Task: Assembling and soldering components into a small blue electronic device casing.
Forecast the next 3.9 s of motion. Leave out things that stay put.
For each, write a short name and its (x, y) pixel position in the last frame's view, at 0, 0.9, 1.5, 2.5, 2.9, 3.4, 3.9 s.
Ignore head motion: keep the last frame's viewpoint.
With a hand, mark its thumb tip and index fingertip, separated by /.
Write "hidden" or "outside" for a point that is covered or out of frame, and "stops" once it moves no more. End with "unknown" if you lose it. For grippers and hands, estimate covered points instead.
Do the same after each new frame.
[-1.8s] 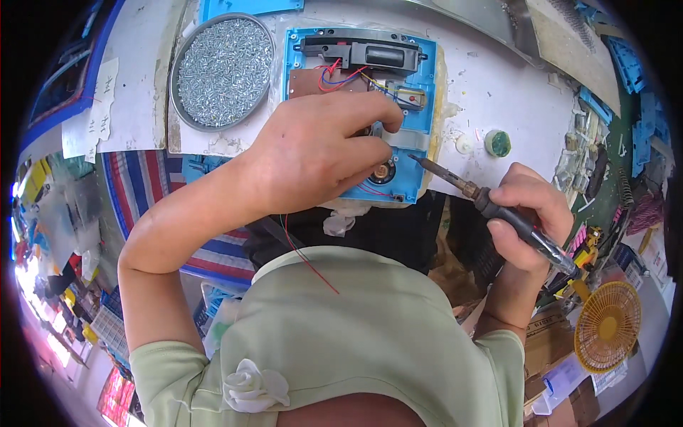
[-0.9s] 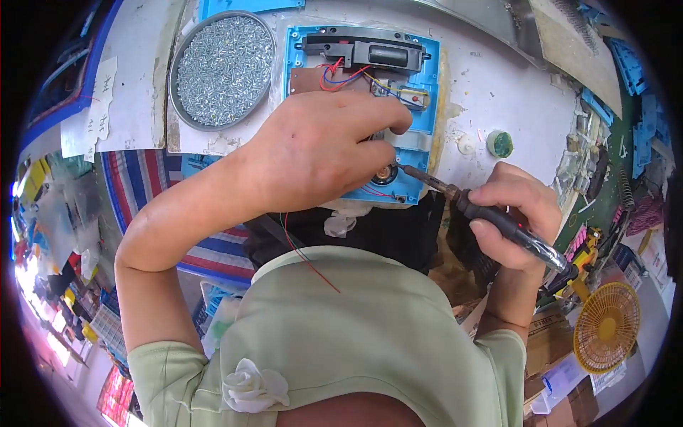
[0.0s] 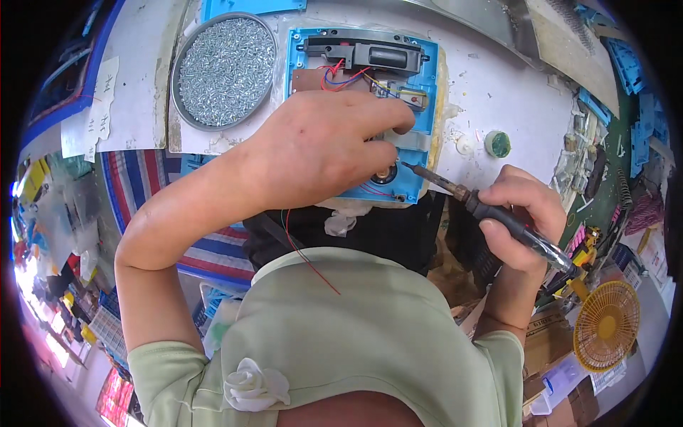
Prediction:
black soldering iron: (489, 215) (486, 216) (490, 215) (602, 267) (615, 241) (627, 209) (627, 209)
left hand: (369, 166)/(378, 152) (370, 166)/(374, 153) (370, 168)/(372, 154) (352, 177)/(379, 166) (343, 168)/(364, 137) (343, 143)/(358, 125) (378, 127)/(399, 100)
right hand: (481, 226)/(484, 191) (469, 221)/(474, 191) (479, 225)/(485, 191) (601, 270)/(610, 262) (622, 225)/(624, 218) (427, 107)/(447, 110) (427, 106)/(444, 109)

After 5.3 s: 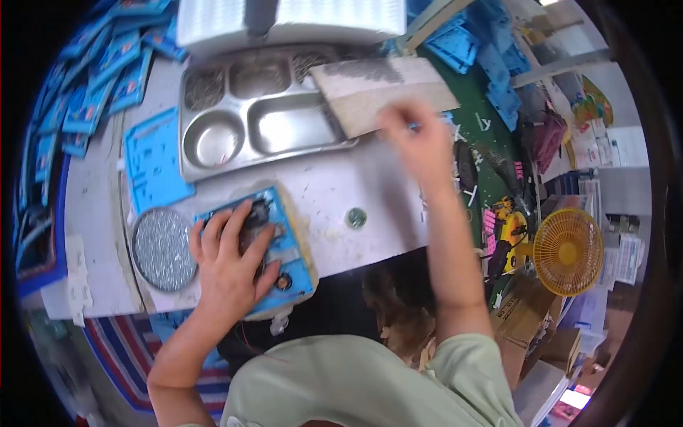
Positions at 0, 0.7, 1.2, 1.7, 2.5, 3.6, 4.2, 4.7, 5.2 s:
blue plastic back cover: hidden (473, 45) (534, 66) (207, 211) (216, 227) (256, 245) (261, 246) (263, 245) (253, 257)
left hand: (271, 263)/(267, 231) (271, 275)/(267, 242) (251, 254)/(244, 224) (123, 254)/(152, 220) (192, 275)/(187, 243) (239, 284)/(211, 253) (251, 316)/(227, 272) (212, 304)/(201, 273) (168, 253)/(163, 253)
right hand: (380, 117)/(385, 111) (492, 53)/(494, 50) (570, 74)/(572, 69) (252, 164)/(257, 133) (293, 247)/(296, 192) (298, 272)/(281, 240) (313, 281)/(286, 237) (321, 282)/(289, 241) (180, 232)/(180, 225)

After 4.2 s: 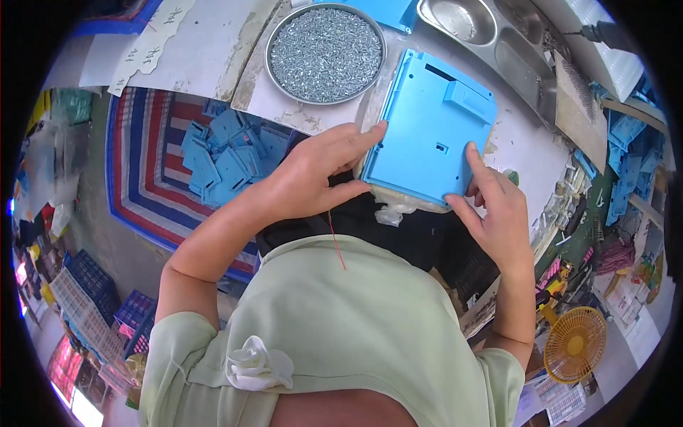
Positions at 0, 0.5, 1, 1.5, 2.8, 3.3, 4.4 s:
left hand: (360, 187)/(388, 125) (334, 146)/(356, 105) (317, 60)/(309, 56) (402, 79)/(385, 74) (312, 46)/(298, 43) (451, 172)/(447, 164) (430, 196)/(431, 182)
right hand: (449, 199)/(468, 143) (457, 206)/(468, 149) (345, 52)/(349, 46) (496, 90)/(493, 84) (437, 47)/(440, 37) (467, 152)/(472, 139) unknown

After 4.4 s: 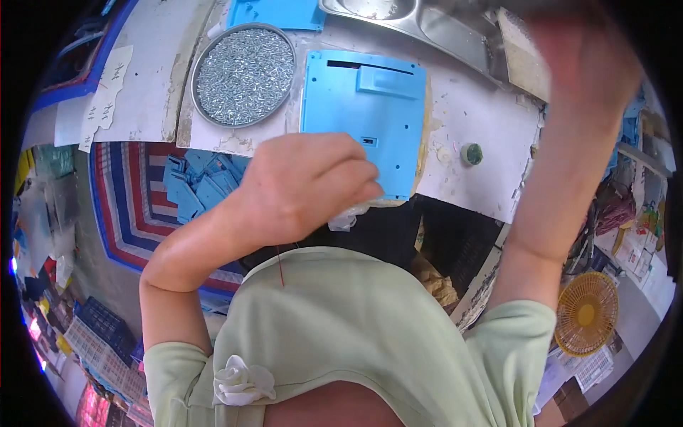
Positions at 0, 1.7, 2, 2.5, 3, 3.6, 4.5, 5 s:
gray electric screwdriver: (571, 16) (534, 271) (531, 271) (521, 281) (562, 209) (571, 94) (558, 148) (592, 218)
left hand: (369, 192)/(362, 178) (227, 47)/(220, 49) (247, 61)/(240, 59) (360, 154)/(360, 144) (359, 154)/(363, 142) (357, 161)/(355, 152) (351, 161)/(355, 151) (399, 150)/(395, 151)

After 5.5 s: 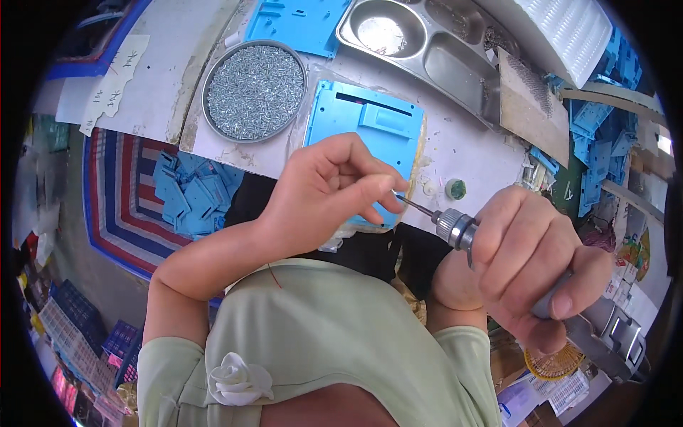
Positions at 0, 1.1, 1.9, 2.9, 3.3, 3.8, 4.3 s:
gray electric screwdriver: (550, 288) (547, 285) (551, 249) (527, 104) (536, 182) (466, 174) (418, 28)
left hand: (385, 181)/(378, 181) (379, 211)/(374, 208) (359, 184)/(357, 175) (349, 187)/(354, 177) (355, 179)/(360, 168) (333, 178)/(333, 169) (334, 174)/(323, 173)
right hand: (529, 365)/(557, 312) (532, 366)/(554, 293) (538, 289)/(545, 219) (443, 72)/(461, 81) (561, 278)/(544, 174) (480, 245)/(456, 153) (341, 18)/(347, 24)

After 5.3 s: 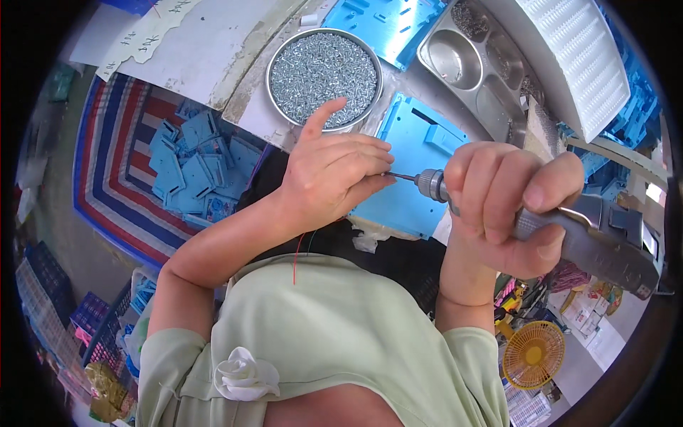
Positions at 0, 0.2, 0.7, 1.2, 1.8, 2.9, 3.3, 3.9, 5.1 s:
gray electric screwdriver: (539, 222) (530, 236) (505, 228) (505, 254) (448, 315) (542, 267) (573, 291) (590, 228) (619, 92)
left hand: (382, 177)/(380, 171) (378, 186)/(377, 180) (326, 169)/(307, 180) (350, 192)/(357, 185) (293, 174)/(327, 153) (400, 188)/(425, 180) (409, 144)/(431, 115) (128, 127)/(121, 123) (366, 157)/(363, 90)
right hand: (561, 249)/(535, 195) (542, 258)/(519, 207) (414, 219)/(429, 189) (475, 281)/(461, 215) (359, 296)/(388, 257) (518, 246)/(518, 225) (577, 294)/(575, 262) (581, 213)/(578, 188) (497, 152)/(461, 115)

